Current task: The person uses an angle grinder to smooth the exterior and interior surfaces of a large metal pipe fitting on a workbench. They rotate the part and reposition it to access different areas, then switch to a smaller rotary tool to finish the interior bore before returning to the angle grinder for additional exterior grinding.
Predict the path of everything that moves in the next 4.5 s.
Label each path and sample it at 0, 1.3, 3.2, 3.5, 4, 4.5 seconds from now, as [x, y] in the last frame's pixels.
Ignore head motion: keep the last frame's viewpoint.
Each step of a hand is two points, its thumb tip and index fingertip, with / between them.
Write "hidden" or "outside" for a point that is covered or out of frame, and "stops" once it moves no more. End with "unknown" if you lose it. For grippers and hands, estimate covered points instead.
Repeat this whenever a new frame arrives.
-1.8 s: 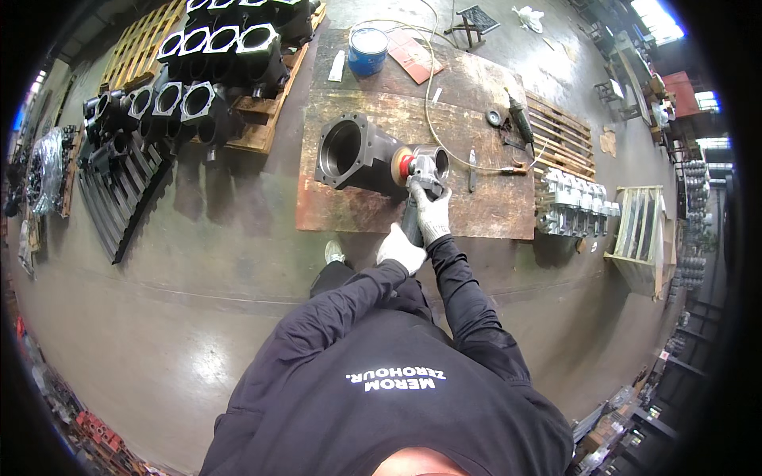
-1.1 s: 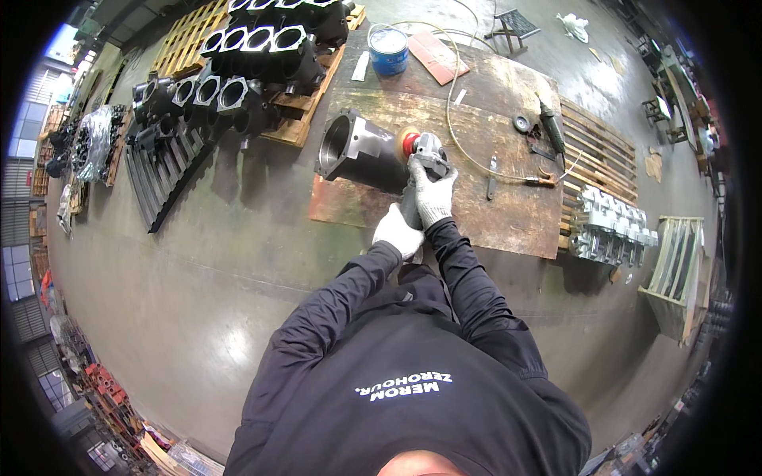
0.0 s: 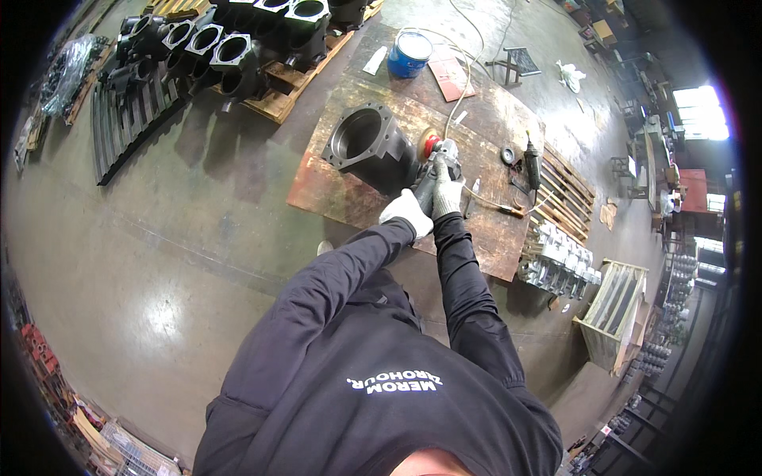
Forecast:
angle grinder with red cup brush: [437, 170] [419, 194] [424, 198] [421, 206] [419, 209] [415, 218]
left hand: [424, 220]/[405, 202] [408, 246]/[389, 224] [418, 253]/[398, 227] [410, 260]/[391, 236] [410, 260]/[397, 244] [397, 270]/[389, 254]
right hand: [439, 160]/[450, 164] [417, 181]/[437, 184] [423, 190]/[444, 193] [417, 198]/[437, 202] [415, 210]/[434, 204] [417, 223]/[432, 216]

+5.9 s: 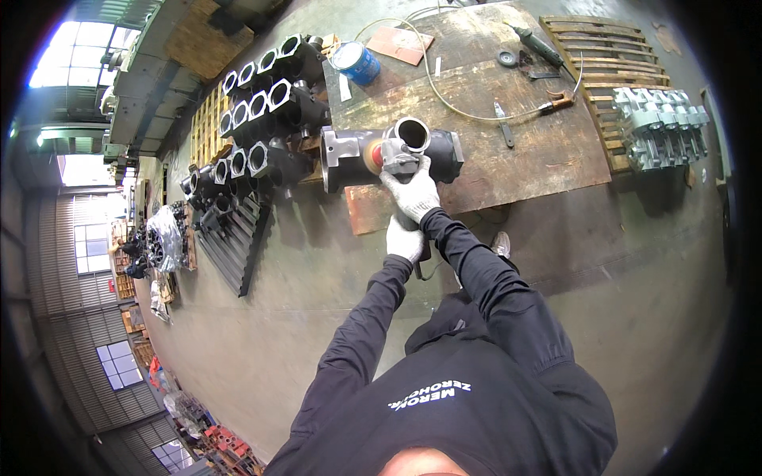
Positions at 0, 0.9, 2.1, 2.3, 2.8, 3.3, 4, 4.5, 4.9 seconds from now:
angle grinder with red cup brush: [401, 174] [432, 193] [438, 185] [443, 179] [441, 174] [440, 166] [430, 157] [433, 149] [440, 142]
left hand: [418, 225]/[409, 212] [439, 243]/[426, 233] [444, 235]/[435, 228] [443, 232]/[435, 223] [442, 222]/[435, 216] [440, 216]/[438, 208] [427, 218]/[424, 201] [440, 204]/[435, 191] [448, 197]/[444, 183]
right hand: [385, 178]/[417, 160] [416, 193]/[448, 179] [427, 184]/[456, 177] [431, 178]/[460, 173] [432, 171]/[460, 167] [430, 165]/[462, 161] [432, 157]/[453, 155] [432, 150]/[452, 148] [431, 142]/[461, 136]

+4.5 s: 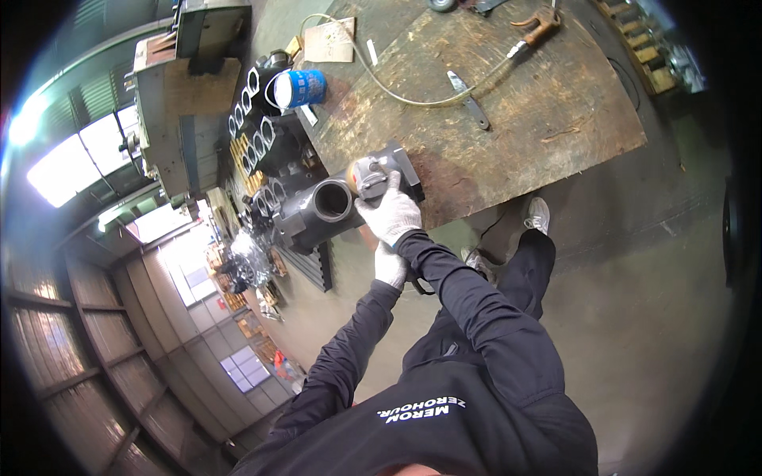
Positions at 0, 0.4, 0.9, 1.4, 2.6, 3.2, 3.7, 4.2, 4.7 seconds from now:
angle grinder with red cup brush: [375, 187] [379, 175] [390, 164] [389, 156] [338, 166] [332, 186] [335, 186] [342, 186] [343, 191]
left hand: [402, 242]/[397, 225] [411, 230]/[406, 212] [437, 210]/[425, 196] [442, 191]/[432, 184] [391, 203]/[385, 195] [363, 240]/[368, 219] [355, 239]/[360, 219] [344, 244]/[350, 221] [340, 254]/[346, 232]
right hand: [361, 203]/[399, 173] [358, 194]/[401, 157] [362, 182]/[396, 144] [359, 174]/[384, 133] [317, 188]/[332, 144] [313, 197]/[343, 158] [315, 188]/[348, 162] [333, 178]/[374, 159] [343, 180]/[378, 166]

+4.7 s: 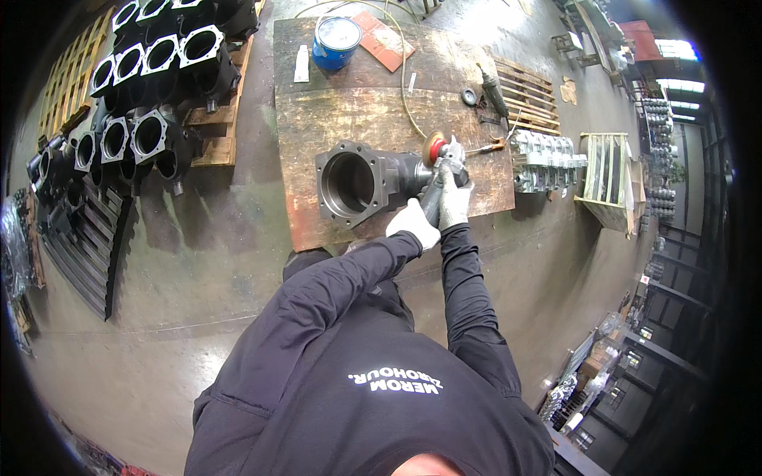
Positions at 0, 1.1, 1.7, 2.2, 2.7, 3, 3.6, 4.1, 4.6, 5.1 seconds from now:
angle grinder with red cup brush: [443, 176] [463, 192] [433, 182] [479, 219] [490, 230] [490, 230] [539, 218] [510, 198] [501, 183] [493, 177]
large dark metal pipe fitting: [371, 181] [371, 181] [371, 181] [371, 181] [371, 181] [371, 181] [378, 182] [357, 194] [378, 187] [362, 200]
left hand: [433, 229]/[415, 211] [449, 242]/[432, 218] [426, 234]/[405, 217] [462, 267]/[445, 242] [477, 274]/[461, 254] [479, 266]/[461, 247] [357, 182]/[332, 185] [306, 199]/[299, 206] [357, 189]/[337, 196] [328, 213]/[300, 217]
right hand: [443, 167]/[459, 172] [460, 176]/[480, 183] [423, 171]/[445, 174] [466, 214]/[494, 213] [477, 229]/[497, 223] [477, 224]/[497, 221] [526, 211]/[550, 216] [501, 193]/[518, 191] [491, 181]/[507, 174] [483, 183]/[499, 174]

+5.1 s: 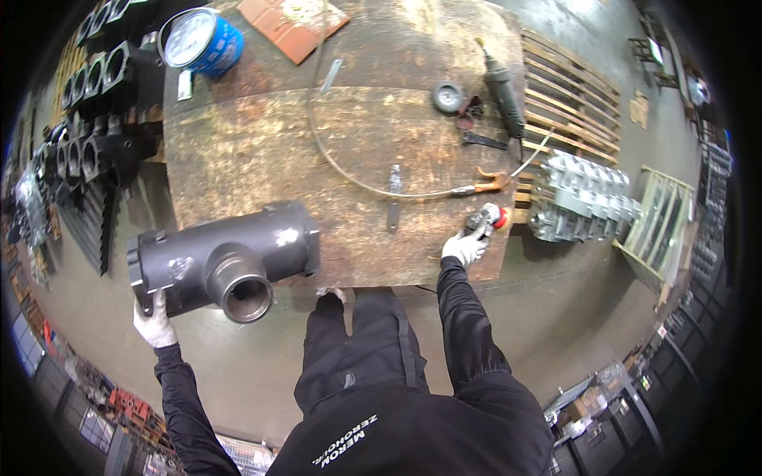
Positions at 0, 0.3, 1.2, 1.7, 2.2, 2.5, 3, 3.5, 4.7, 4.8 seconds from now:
angle grinder with red cup brush: [475, 230] [475, 234] [465, 252] stops
dark straight rotary die grinder: [504, 96] [504, 96] [581, 73] hidden [344, 364] [327, 337] [279, 306] [283, 311] [300, 318] [300, 316]
left hand: [158, 290]/[144, 286] [157, 293]/[142, 286] [151, 292]/[138, 286] [161, 267]/[134, 269] [333, 322]/[349, 290] [281, 286]/[299, 258] [258, 254]/[281, 232] [268, 256]/[289, 230] [270, 269]/[288, 243] [278, 261]/[300, 231]
right hand: [460, 231]/[489, 224] [467, 243]/[491, 237] [554, 92]/[583, 83] unknown

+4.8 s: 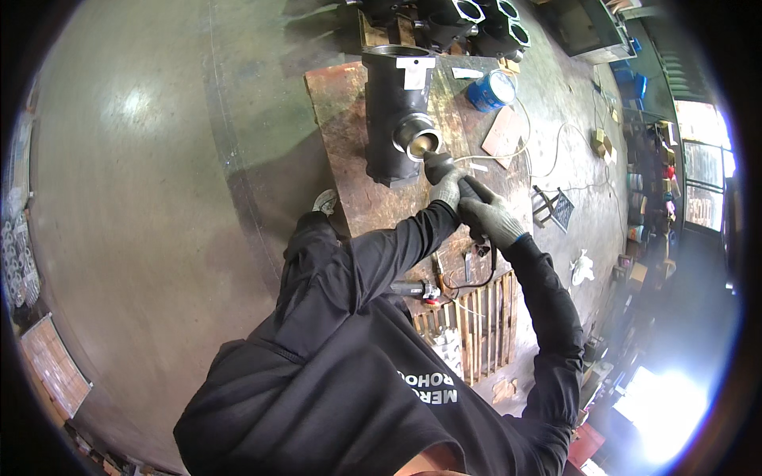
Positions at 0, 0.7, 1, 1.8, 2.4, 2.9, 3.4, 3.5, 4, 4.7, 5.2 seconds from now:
dark straight rotary die grinder: [456, 186] [444, 167] [457, 188] [444, 169] [449, 190] [440, 175] [452, 193] [450, 189] [441, 175] [445, 176] [450, 183]
left hand: [461, 168]/[466, 176] [446, 150]/[453, 158] [459, 173]/[460, 178] [444, 152]/[450, 161] [451, 170]/[453, 177] [439, 158]/[440, 168] [452, 175]/[452, 182] [451, 172]/[451, 179] [446, 160]/[446, 170] [447, 162]/[450, 173] [452, 168]/[454, 176]
right hand: [466, 201]/[462, 180] [451, 177]/[446, 160] [467, 207]/[466, 183] [449, 183]/[447, 163] [457, 207]/[456, 180] [445, 190]/[445, 168] [457, 213]/[459, 187] [454, 206]/[456, 182] [444, 190]/[448, 169] [449, 190]/[450, 171] [454, 198]/[458, 177]

